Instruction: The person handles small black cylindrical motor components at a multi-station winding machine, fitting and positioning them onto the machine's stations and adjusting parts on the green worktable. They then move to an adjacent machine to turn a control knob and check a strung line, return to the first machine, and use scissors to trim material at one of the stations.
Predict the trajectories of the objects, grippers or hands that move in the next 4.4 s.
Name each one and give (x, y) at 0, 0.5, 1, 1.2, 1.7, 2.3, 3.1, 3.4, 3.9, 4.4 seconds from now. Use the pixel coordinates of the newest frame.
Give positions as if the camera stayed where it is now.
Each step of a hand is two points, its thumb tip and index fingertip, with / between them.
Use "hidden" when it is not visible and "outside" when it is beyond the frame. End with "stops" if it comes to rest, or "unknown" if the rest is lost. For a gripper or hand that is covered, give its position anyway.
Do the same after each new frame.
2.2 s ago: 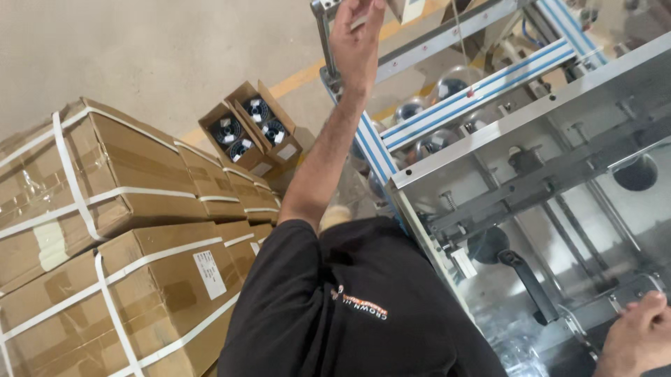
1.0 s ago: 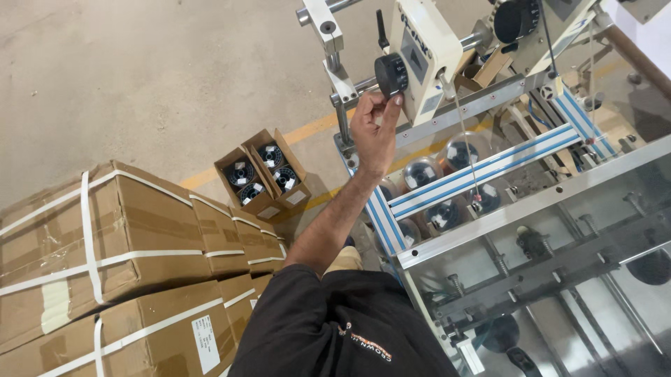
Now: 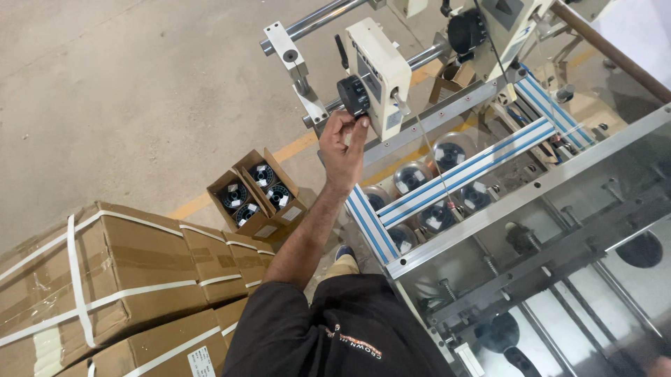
left hand: (364, 122)/(363, 123) (365, 118)/(363, 120) (363, 119)/(360, 117) (312, 116)/(315, 117) outside/(381, 0) (387, 1)/outside outside (330, 0)/outside (429, 155)/(428, 142) (450, 62)/(446, 70)
right hand: (636, 339)/(649, 332) (450, 208)/(439, 198) (466, 238)/(454, 230) (483, 220)/(483, 192) (509, 136)/(499, 119) (501, 127)/(487, 119) (496, 134)/(488, 124) (516, 143)/(529, 108) (594, 150)/(597, 129) (564, 162)/(557, 149)

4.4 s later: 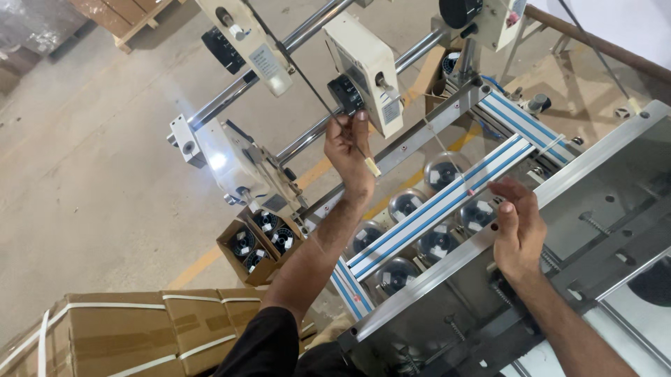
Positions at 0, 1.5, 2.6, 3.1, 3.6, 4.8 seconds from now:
left hand: (361, 115)/(361, 123) (369, 118)/(363, 122) (376, 168)/(383, 166) (341, 44)/(343, 13) outside outside
right hand: (508, 203)/(507, 183) (499, 216)/(473, 208) (518, 86)/(525, 70) (586, 209)/(583, 211) (566, 211)/(566, 212) (566, 213)/(567, 215)

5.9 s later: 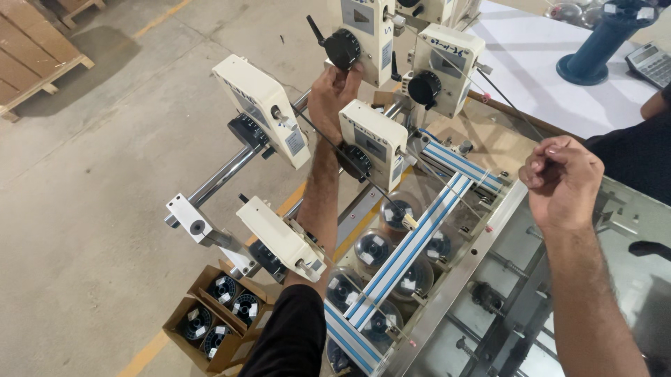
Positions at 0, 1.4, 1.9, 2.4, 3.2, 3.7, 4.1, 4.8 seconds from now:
left hand: (358, 67)/(351, 79) (340, 80)/(342, 77) (390, 232)/(381, 208) (439, 101)/(426, 103) (435, 130)/(430, 122) (525, 181)/(559, 174) (533, 191)/(554, 179) (405, 54)/(400, 39)
right hand: (555, 151)/(546, 156) (538, 165)/(536, 149) (544, 221)/(541, 222) (536, 217)/(533, 218) stops

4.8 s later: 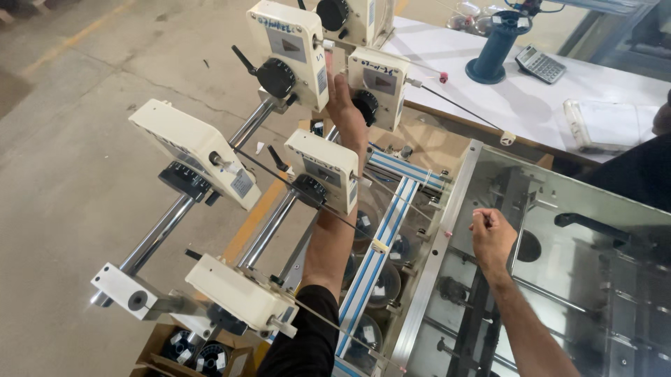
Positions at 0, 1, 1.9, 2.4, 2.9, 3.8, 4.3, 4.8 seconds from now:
left hand: (336, 76)/(328, 62) (351, 90)/(346, 78) (347, 75)/(346, 62) (343, 72)/(343, 57) (338, 86)/(344, 87) (320, 362)/(321, 359) outside outside
right hand: (477, 212)/(475, 212) (484, 218)/(481, 219) (482, 217)/(480, 218) (482, 217)/(480, 218) (484, 215)/(481, 217) (506, 223)/(497, 228) outside outside

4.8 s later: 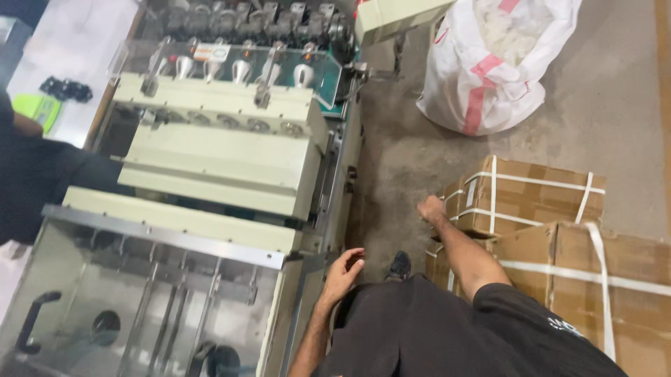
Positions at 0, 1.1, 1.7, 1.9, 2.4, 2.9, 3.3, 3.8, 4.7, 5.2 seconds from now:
long lever with red ball: hidden outside outside outside outside outside (130, 7) (132, 25) (127, 21) (127, 21)
short lever with red ball: hidden (351, 13) (351, 13) (351, 13) (351, 13) (351, 13) (351, 13) (348, 37) (339, 26) (344, 16)
left hand: (364, 262)/(365, 251) (408, 89)/(390, 85) (401, 59)/(391, 63) (400, 72)/(393, 78) (396, 83)/(394, 96) (381, 105)/(390, 117) (361, 78)/(376, 92) (367, 64)/(369, 71) (368, 49)/(363, 63) (343, 36)/(347, 46)
right hand: (415, 200)/(420, 206) (468, 117)/(478, 124) (423, 38)/(431, 43) (417, 51)/(419, 55) (367, 7)/(372, 8) (215, 8)/(217, 14) (127, 30)/(102, 33) (147, 44)/(133, 45) (176, 76)/(170, 81) (230, 45)/(215, 60)

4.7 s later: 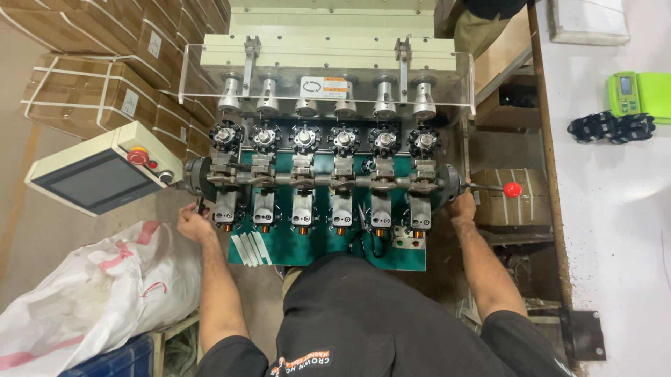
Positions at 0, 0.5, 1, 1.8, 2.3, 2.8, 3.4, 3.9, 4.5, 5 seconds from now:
roll of cream masking tape: (363, 213) (363, 213) (363, 213) (260, 253) (266, 262) (282, 285) (294, 279) (292, 273) (277, 268) (275, 263)
short lever with red ball: (198, 208) (191, 222) stops
left hand: (179, 201)/(192, 196) (231, 252)/(239, 257) (243, 298)/(251, 308) (242, 245)/(267, 260) (257, 241)/(273, 247) (272, 280)/(279, 276) (288, 285)/(291, 275) (279, 272)/(292, 259) (273, 290)/(278, 244) (267, 289)/(263, 249)
right hand: (444, 181)/(452, 177) (393, 249)/(409, 226) (390, 250)/(399, 239) (263, 261)/(266, 255) (264, 276)/(266, 267) (281, 300)/(285, 291) (287, 300)/(296, 273) (289, 298)/(286, 287) (278, 304)/(281, 276) (277, 288)/(278, 277)

